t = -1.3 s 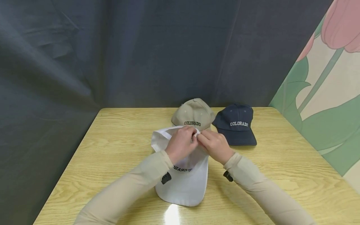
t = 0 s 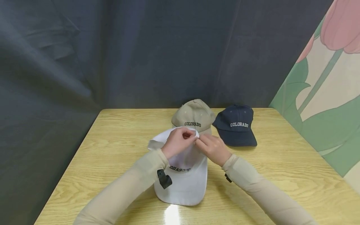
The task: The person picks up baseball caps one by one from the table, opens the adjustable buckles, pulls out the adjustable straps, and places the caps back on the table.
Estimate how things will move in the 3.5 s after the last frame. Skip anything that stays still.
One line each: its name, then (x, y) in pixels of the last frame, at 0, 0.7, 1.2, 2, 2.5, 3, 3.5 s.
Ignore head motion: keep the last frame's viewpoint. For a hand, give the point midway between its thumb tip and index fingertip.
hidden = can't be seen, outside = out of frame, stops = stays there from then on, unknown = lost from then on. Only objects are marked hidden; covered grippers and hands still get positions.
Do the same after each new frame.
left hand: (200, 135) (198, 135) (194, 132) (193, 132) (193, 134) (196, 134) (197, 134)
right hand: (200, 140) (200, 140) (207, 138) (210, 137) (205, 136) (199, 138) (201, 139)

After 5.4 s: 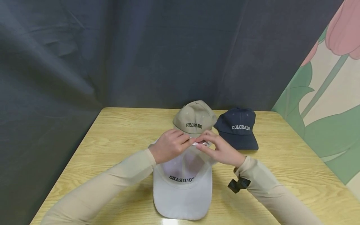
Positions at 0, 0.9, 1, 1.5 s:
right hand: (200, 146) (203, 142) stops

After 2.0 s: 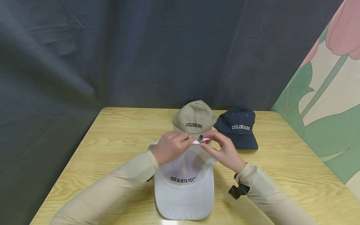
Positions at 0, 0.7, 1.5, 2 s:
white Colorado baseball cap: (183, 176) (183, 176) (185, 174) (191, 172)
left hand: (197, 139) (197, 140) (166, 120) (163, 126)
right hand: (206, 142) (213, 136) (219, 135) (221, 137)

